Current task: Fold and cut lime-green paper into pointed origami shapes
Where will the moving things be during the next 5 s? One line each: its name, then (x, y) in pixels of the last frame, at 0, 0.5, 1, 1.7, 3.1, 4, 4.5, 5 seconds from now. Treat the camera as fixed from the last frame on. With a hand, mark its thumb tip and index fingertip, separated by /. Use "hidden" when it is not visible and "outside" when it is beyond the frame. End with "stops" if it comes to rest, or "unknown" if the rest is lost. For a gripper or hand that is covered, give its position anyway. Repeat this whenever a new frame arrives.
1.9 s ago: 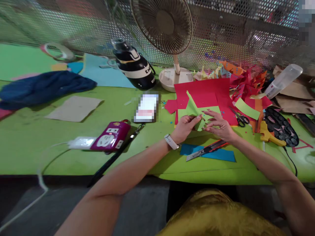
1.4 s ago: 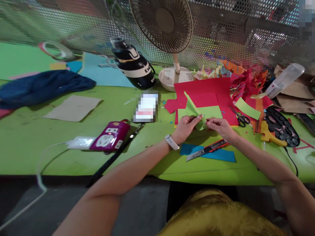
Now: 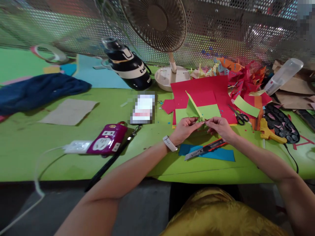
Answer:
folded lime-green paper with cutouts: (195, 111) (194, 112) (193, 111) (191, 111) (191, 111) (207, 121) (194, 109) (198, 112)
left hand: (205, 123)/(202, 124) (204, 123)/(203, 126) (203, 122)/(204, 123) (201, 119)/(201, 119) (202, 119)/(201, 120) (204, 137)/(204, 138) (192, 110)/(191, 112) (203, 119)/(199, 124)
right hand: (203, 122)/(208, 125) (202, 123)/(206, 126) (202, 123)/(206, 126) (201, 125)/(203, 129) (202, 127)/(206, 133) (212, 113)/(215, 117) (206, 124)/(211, 125) (209, 113)/(211, 121)

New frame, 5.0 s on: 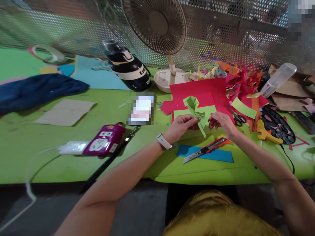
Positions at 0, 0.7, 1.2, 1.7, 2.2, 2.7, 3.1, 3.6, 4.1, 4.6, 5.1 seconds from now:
folded lime-green paper with cutouts: (196, 113) (202, 117) (199, 113) stops
left hand: (201, 120)/(197, 125) (205, 131)/(200, 132) (200, 122)/(195, 125) (202, 123)/(197, 127) (200, 120)/(197, 123) (202, 123)/(203, 123) (202, 124)/(202, 124) (200, 121)/(198, 122) (202, 123)/(203, 123) stops
right hand: (207, 114)/(209, 122) (202, 120)/(209, 126) (206, 129)/(200, 122) (202, 131)/(199, 129) (202, 128)/(201, 128) (202, 124)/(204, 128) (201, 124)/(204, 128) (202, 122)/(206, 124) (202, 122)/(205, 126) stops

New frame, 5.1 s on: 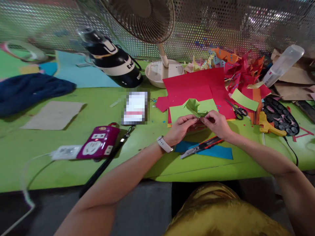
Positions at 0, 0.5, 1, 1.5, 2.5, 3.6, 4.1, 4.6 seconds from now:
left hand: (199, 120)/(201, 120) (200, 121)/(201, 121) (199, 121)/(200, 121) (202, 118)/(204, 122) (194, 113)/(195, 119) (201, 117)/(200, 126) (203, 121)/(201, 125) (202, 120)/(201, 125)
right hand: (201, 118)/(205, 123) (201, 119)/(206, 123) (200, 119)/(206, 123) (200, 120)/(206, 124) (198, 117)/(201, 124) (203, 116)/(211, 125) stops

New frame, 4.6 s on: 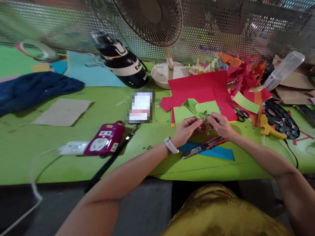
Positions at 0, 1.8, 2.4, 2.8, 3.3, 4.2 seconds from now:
folded lime-green paper with cutouts: (197, 111) hidden (213, 122) (210, 124) (207, 117) (203, 112)
right hand: (206, 116)/(214, 124) (217, 108)/(218, 109) (211, 113)/(213, 104) (210, 131)/(215, 129) (215, 116)/(212, 117) (214, 113)/(210, 103)

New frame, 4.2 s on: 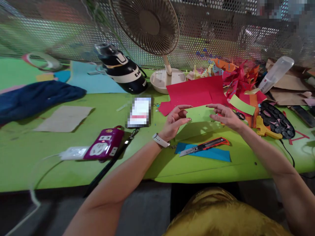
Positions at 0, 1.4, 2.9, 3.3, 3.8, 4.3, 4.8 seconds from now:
folded lime-green paper with cutouts: (200, 115) (200, 117) (204, 134) (230, 73) stops
lime-green paper sheet: (196, 125) (196, 125) (196, 125) (196, 125) (196, 125) (197, 120) (195, 118)
left hand: (190, 120)/(190, 108) (188, 112)/(190, 107) (176, 103)/(177, 110) (178, 104)/(178, 110) (190, 112)/(190, 111) (201, 137)/(195, 111) (200, 131)/(197, 112)
right hand: (210, 116)/(207, 106) (211, 112)/(205, 109) (214, 127)/(210, 123) (231, 92)/(228, 90) (212, 116)/(211, 115) (212, 133)/(207, 120) (213, 124)/(207, 122)

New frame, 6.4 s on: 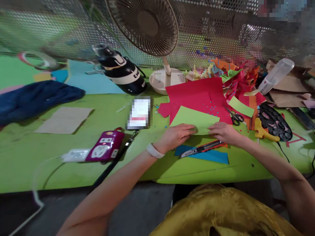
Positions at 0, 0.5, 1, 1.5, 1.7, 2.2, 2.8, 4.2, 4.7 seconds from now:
left hand: (190, 134)/(197, 133) (191, 131)/(190, 134) (190, 127)/(185, 132) (188, 126)/(184, 131) (188, 125)/(185, 128) (196, 144)/(200, 128) (196, 143)/(199, 127) (194, 141)/(200, 125) (194, 141)/(200, 125)
right hand: (211, 135)/(207, 136) (208, 133)/(209, 133) (210, 133)/(206, 121) (205, 151)/(200, 132) (204, 154)/(198, 133) (204, 149)/(199, 131) (204, 153)/(198, 133) stops

